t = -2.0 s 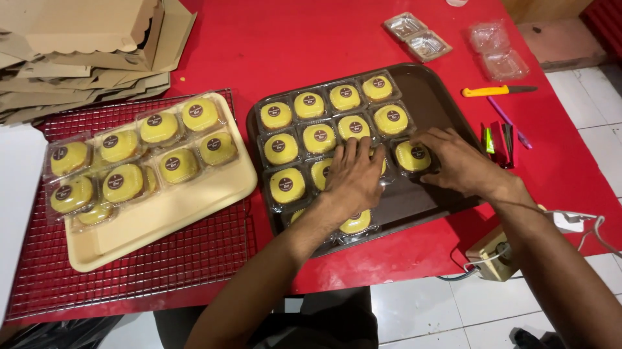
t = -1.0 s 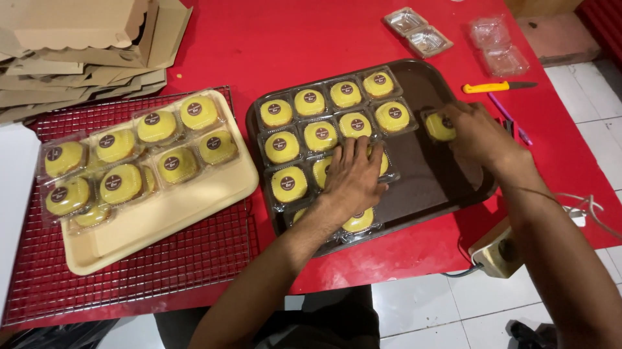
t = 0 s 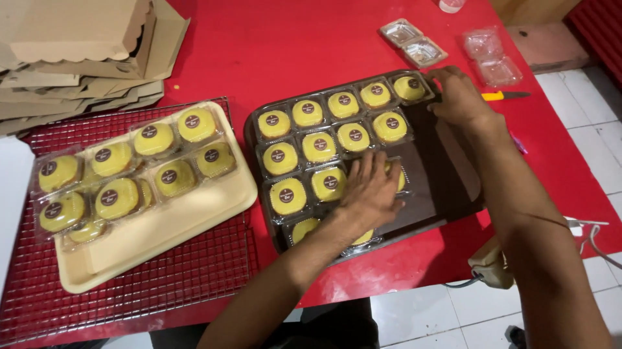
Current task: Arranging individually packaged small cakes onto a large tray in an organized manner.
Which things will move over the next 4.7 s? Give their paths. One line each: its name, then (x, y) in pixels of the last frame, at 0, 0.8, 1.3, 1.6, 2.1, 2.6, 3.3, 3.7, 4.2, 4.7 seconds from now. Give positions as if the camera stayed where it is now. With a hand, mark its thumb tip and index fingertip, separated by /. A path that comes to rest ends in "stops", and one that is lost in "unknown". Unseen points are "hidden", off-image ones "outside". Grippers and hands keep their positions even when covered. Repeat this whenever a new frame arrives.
yellow cake in clear plastic box: (389, 177) (440, 118) (436, 115) (436, 115) (433, 113) (428, 114) stops
left hand: (402, 204)/(395, 165) (442, 139)/(445, 107) (421, 92)/(423, 61) (413, 93)/(421, 76) (419, 96)/(424, 78) (418, 94)/(420, 73) (360, 115)/(359, 101) (281, 127)/(285, 111) (283, 128)/(284, 103) (306, 125)/(307, 104)
right hand: (430, 108)/(427, 80) (477, 131)/(472, 106) (458, 147)/(464, 147) (447, 145)/(446, 136) (444, 139)/(453, 116) (437, 138)/(443, 119) (432, 125)/(443, 101) (407, 96)/(413, 82) (405, 89)/(411, 74) (342, 112)/(335, 94)

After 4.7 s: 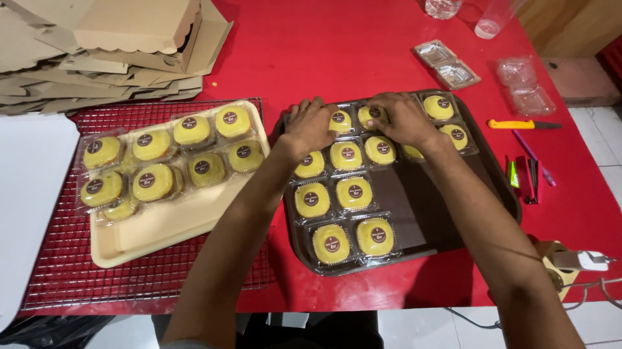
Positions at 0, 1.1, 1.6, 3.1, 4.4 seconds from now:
left hand: (335, 133)/(337, 113) (391, 133)/(392, 109) (423, 165)/(429, 142) (418, 122)/(424, 110) (305, 130)/(307, 108)
right hand: (371, 124)/(366, 106) (439, 112)/(443, 100) (440, 115)/(442, 98) (454, 144)/(465, 130) (362, 150)/(356, 122)

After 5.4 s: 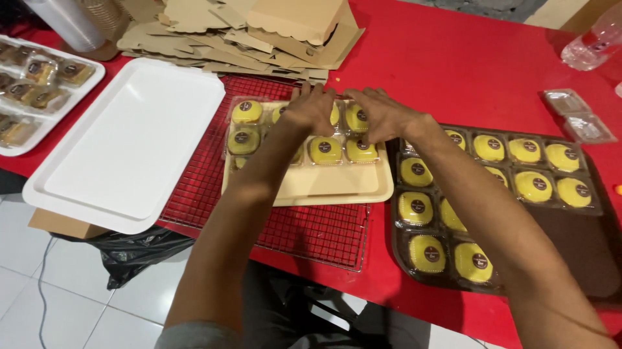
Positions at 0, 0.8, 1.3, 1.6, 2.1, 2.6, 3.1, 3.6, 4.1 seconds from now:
yellow cake in clear plastic box: (359, 116) (529, 221) (512, 229) (508, 227) (504, 222) stops
yellow cake in clear plastic box: (327, 114) (331, 117) (333, 117) (335, 116) (336, 116) (343, 116) (508, 212) (537, 281) (530, 272)
left hand: (344, 132)/(334, 99) (330, 135)/(333, 102) (333, 137)/(332, 106) (333, 134)/(335, 104) (337, 136)/(335, 104) (344, 138)/(342, 103) (507, 246)/(517, 195) (554, 310)/(539, 263) (554, 316)/(544, 262)
right hand: (368, 145)/(344, 95) (537, 252)/(525, 186) (532, 265)/(507, 198) (527, 276)/(538, 237) (516, 254)/(524, 226) (515, 252)/(526, 223) (554, 254)/(563, 234) (568, 292)/(574, 278) (553, 288)/(563, 266)

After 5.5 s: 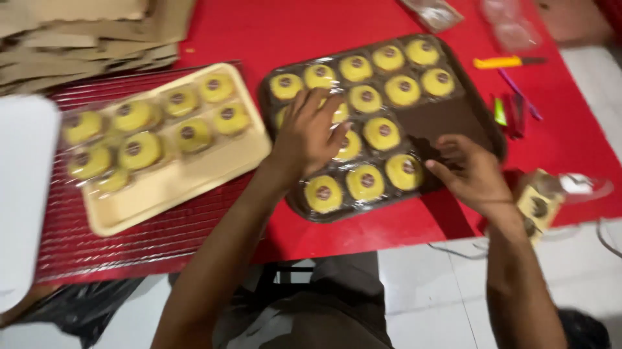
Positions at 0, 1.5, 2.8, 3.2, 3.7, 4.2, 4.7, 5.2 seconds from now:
yellow cake in clear plastic box: (140, 150) (132, 158) (377, 91) (439, 128) (437, 129) (426, 127) (422, 123) (423, 123)
yellow cake in clear plastic box: (88, 161) (96, 173) (195, 141) (362, 122) (370, 125) (372, 125) (377, 126) (472, 164)
left hand: (345, 124)/(343, 99) (114, 199)/(67, 149) (208, 168)/(196, 120) (362, 155)/(369, 101) (371, 152)/(376, 108) (371, 151)/(379, 108) (376, 150)/(384, 109) (485, 185)/(462, 145)
right hand: (430, 166)/(438, 144) (151, 185)/(102, 139) (381, 121)/(378, 62) (448, 154)/(443, 101) (454, 164)/(443, 106) (450, 148)/(437, 98) (443, 145)/(430, 99) (490, 118)/(505, 74)

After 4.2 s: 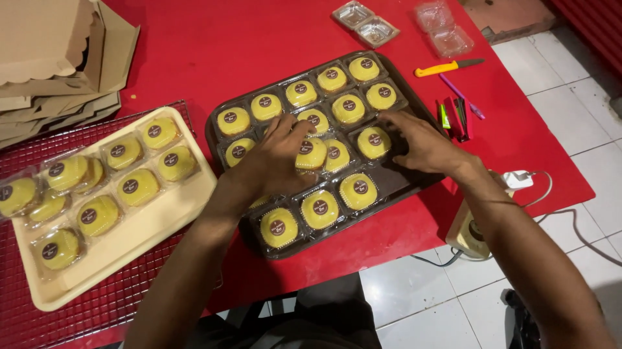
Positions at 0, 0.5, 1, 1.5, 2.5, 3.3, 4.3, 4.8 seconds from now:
yellow cake in clear plastic box: (309, 153) (315, 153) (416, 177) (404, 172) (396, 173) stops
yellow cake in clear plastic box: (176, 163) (176, 163) (176, 163) (176, 163) (176, 163) (176, 163) (174, 167) (172, 175)
left hand: (313, 179)/(315, 135) (318, 177)/(320, 136) (429, 197)/(404, 158) (420, 188)/(398, 163) (401, 257)/(411, 214) (356, 262)/(346, 212) (110, 251)/(85, 204) (114, 254)/(102, 200)
right hand: (397, 162)/(375, 115) (389, 160)/(369, 117) (423, 130)/(429, 88) (417, 159)/(422, 127) (414, 186)/(413, 169) (375, 163)/(371, 131) (196, 188)/(150, 160) (193, 196)/(141, 161)

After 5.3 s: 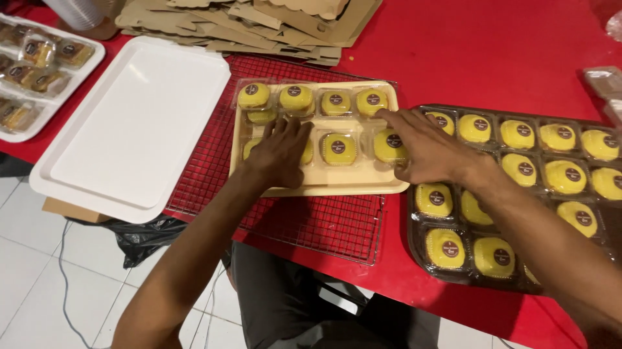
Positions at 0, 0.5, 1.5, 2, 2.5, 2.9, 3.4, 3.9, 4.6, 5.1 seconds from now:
yellow cake in clear plastic box: (391, 145) (617, 191) outside outside stops
yellow cake in clear plastic box: (297, 149) (376, 153) (569, 217) (604, 233) outside outside outside outside outside outside
left hand: (292, 176)/(310, 130) (351, 178)/(388, 128) (512, 233)/(572, 196) (545, 250)/(597, 208) outside outside outside (605, 253)/(619, 225) (563, 291)/(570, 250) (286, 183)/(279, 141)
right hand: (402, 172)/(377, 115) outside/(606, 159) outside outside outside outside outside outside outside (423, 215)/(417, 178)

